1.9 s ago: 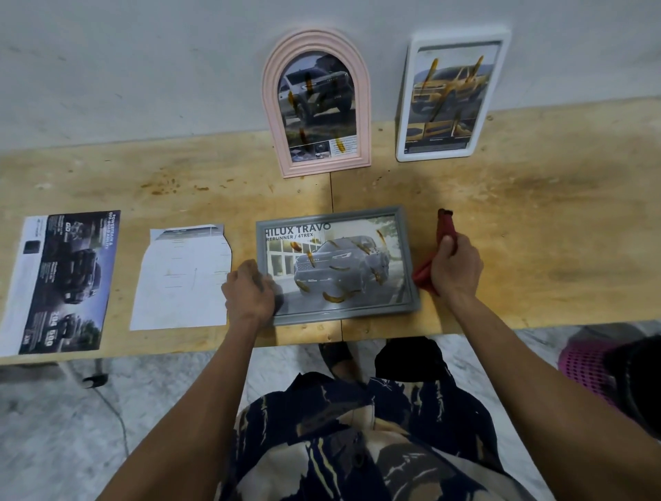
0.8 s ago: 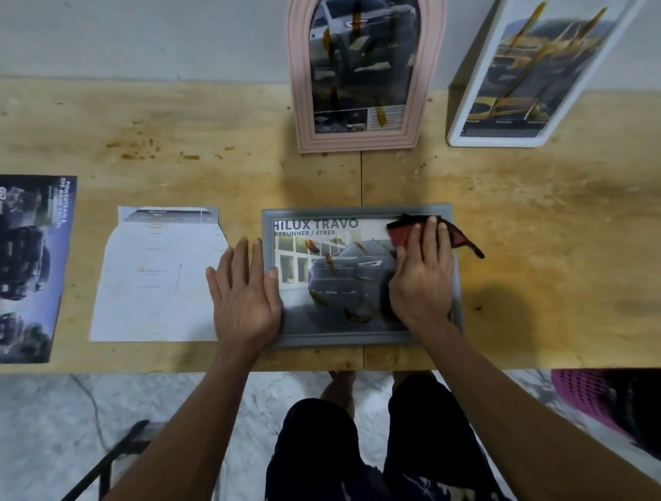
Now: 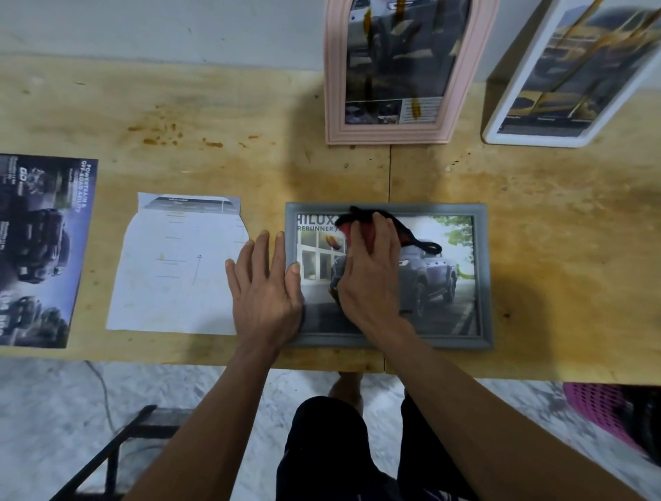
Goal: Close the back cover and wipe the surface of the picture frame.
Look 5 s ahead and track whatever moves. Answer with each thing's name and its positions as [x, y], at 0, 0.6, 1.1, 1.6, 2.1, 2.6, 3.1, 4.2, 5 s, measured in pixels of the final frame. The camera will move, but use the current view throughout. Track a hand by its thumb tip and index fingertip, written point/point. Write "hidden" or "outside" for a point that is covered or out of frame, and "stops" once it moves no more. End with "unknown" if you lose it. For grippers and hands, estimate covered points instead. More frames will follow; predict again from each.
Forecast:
red cloth with black trim: [370, 229] [325, 277] [357, 323] [451, 261] [389, 250] [414, 325] [434, 235] [459, 258] [433, 287]
right hand: [355, 261]/[359, 224] [321, 320]/[306, 287] [355, 362]/[348, 331] [471, 244]/[466, 224] [366, 284]/[363, 250] [401, 351]/[385, 333] [414, 262]/[415, 230] [452, 288]/[448, 256] [451, 265]/[438, 266]

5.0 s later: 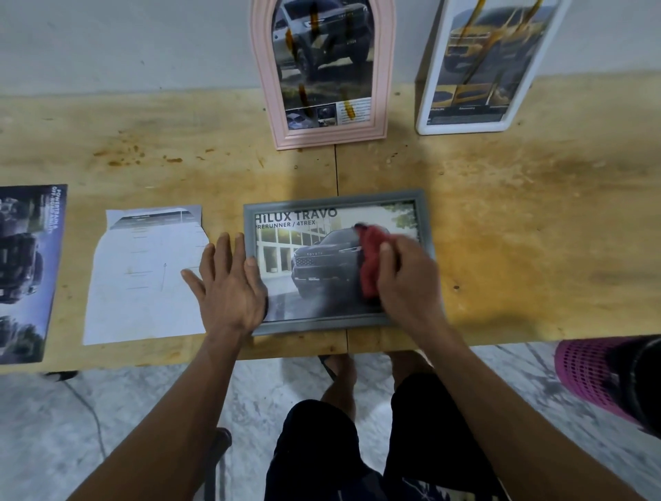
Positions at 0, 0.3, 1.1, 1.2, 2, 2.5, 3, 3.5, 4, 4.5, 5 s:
gray rectangular picture frame: [340, 262] [340, 262] [340, 262] [340, 262] [340, 262] [340, 262] [340, 262] [340, 263] [331, 274] [297, 344] [131, 189]
red cloth with black trim: [372, 260] [397, 216] [340, 246] [380, 241] [380, 278] [420, 256] [469, 262] [477, 273] stops
left hand: [246, 258]/[237, 236] [244, 258]/[238, 235] [239, 257]/[236, 236] [239, 257]/[236, 235] [255, 260]/[238, 238] [256, 258]/[236, 234] [258, 272]/[243, 268] [257, 271]/[247, 267] [219, 275]/[221, 277] [137, 342]/[162, 386] outside
right hand: [387, 240]/[379, 244] [373, 236]/[388, 209] [332, 275]/[329, 241] [371, 265]/[375, 238] [378, 294]/[380, 289] [437, 261]/[418, 245] [475, 301]/[466, 277] [429, 277]/[435, 255] [438, 253]/[437, 254] [433, 302]/[417, 319] [273, 151]/[270, 143]

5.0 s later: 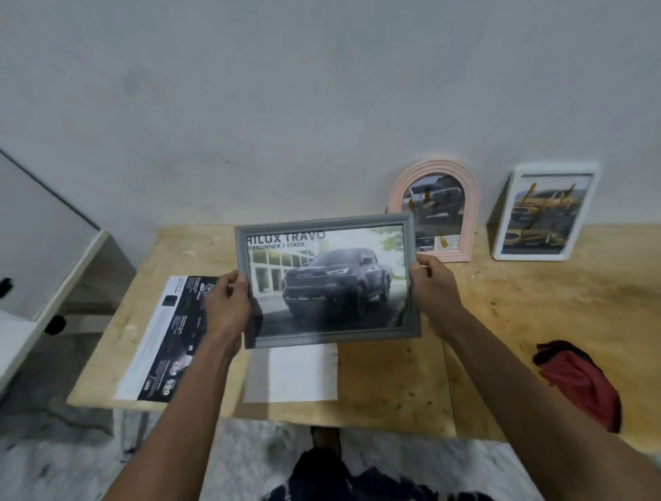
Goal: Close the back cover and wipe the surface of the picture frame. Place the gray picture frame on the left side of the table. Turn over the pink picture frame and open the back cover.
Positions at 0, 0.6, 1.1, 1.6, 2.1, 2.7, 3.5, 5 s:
gray rectangular picture frame: [328, 280] [299, 211] stops
pink arched picture frame: [434, 211] [434, 211] [434, 211] [434, 211] [434, 211] [430, 210] [451, 271] [450, 375]
arched car picture with dashboard print on back: [434, 212] [434, 212] [434, 212] [434, 212] [434, 212] [430, 211] [454, 271] hidden
left hand: [240, 275]/[245, 272] [234, 210]/[240, 205] [240, 211]/[249, 204] [238, 214]/[246, 208] [247, 210]/[240, 212] [389, 213]/[380, 214] [396, 270]/[396, 269] [388, 390]/[386, 372]
right hand: [418, 263]/[411, 259] [365, 203]/[365, 202] [366, 208]/[365, 206] [364, 210]/[362, 208] [367, 210]/[369, 208] [477, 214]/[486, 200] [514, 258]/[508, 246] [521, 397]/[517, 390]

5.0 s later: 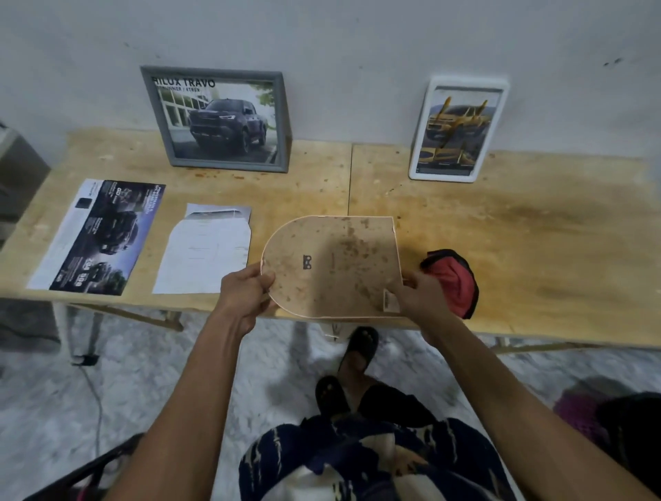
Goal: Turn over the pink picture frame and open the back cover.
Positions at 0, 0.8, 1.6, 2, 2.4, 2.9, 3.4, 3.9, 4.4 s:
brown arched back cover: [333, 267] [337, 257] [336, 258] [336, 260] [333, 260] [321, 261] [317, 260] [301, 248] [328, 234]
left hand: [273, 275]/[275, 262] [294, 263]/[284, 254] [290, 263]/[284, 260] [302, 260]/[286, 267] [304, 257]/[284, 263] [289, 261]/[277, 263] [282, 256]/[270, 256] [257, 245]/[250, 237] [284, 228]/[269, 225]
right hand: [384, 281]/[386, 278] [382, 269]/[384, 269] [371, 279]/[385, 252] [370, 280]/[385, 253] [371, 280]/[385, 252] [376, 269]/[382, 249] [384, 271]/[386, 250] [385, 271]/[389, 251] [383, 240]/[386, 231]

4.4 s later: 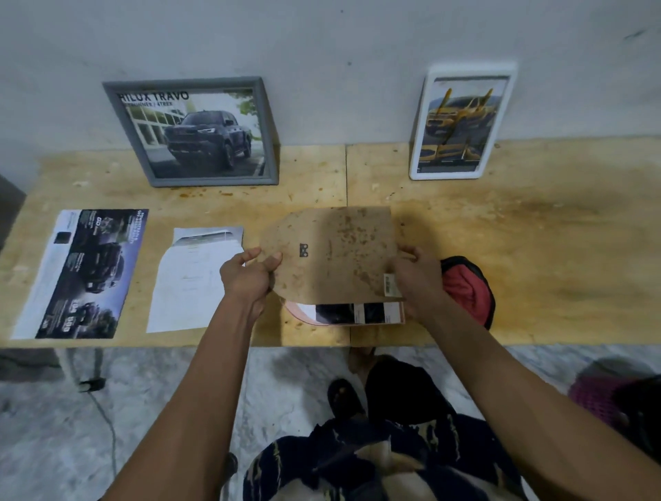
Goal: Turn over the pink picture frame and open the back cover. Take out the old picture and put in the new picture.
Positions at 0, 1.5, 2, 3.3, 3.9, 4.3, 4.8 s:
brown arched back cover: [329, 255] [338, 189] stops
arched car picture with dashboard print on back: [349, 312] [349, 312] [344, 290] [303, 297] [272, 296] [213, 274] [107, 279]
left hand: [281, 255]/[264, 251] [299, 200]/[285, 192] [307, 277]/[299, 280] [240, 287]/[242, 279] [248, 334]/[230, 338] [156, 303]/[141, 296] [31, 281]/[23, 270]
right hand: [390, 259]/[393, 248] [375, 197]/[384, 180] [370, 279]/[381, 253] [323, 249]/[320, 231] [311, 254]/[308, 265] [242, 251]/[240, 251] [119, 268]/[120, 270]

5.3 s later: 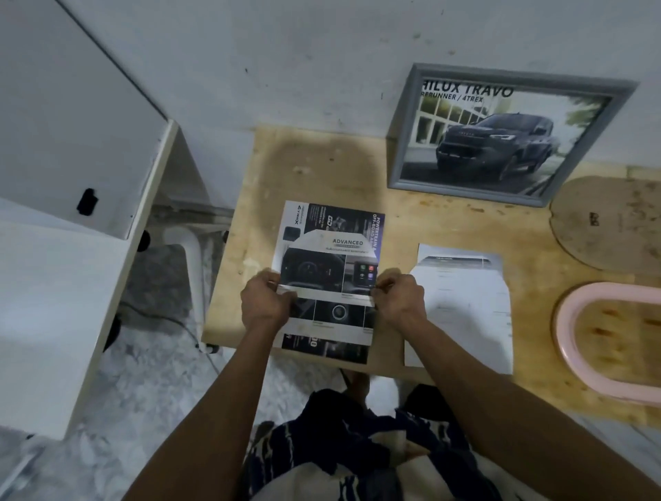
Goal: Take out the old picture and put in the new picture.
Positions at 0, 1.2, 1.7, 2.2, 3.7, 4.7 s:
arched picture with white back: [460, 315] [455, 317] [470, 317] [520, 314] [649, 345] [646, 345]
left hand: [296, 292]/[284, 281] [401, 300]/[385, 288] [444, 319]/[423, 314] [486, 333]/[482, 330] [607, 362]/[585, 344] [610, 379]/[584, 335]
right hand: [377, 290]/[373, 287] [511, 321]/[510, 309] [529, 331]/[529, 319] [601, 322]/[601, 306] outside outside

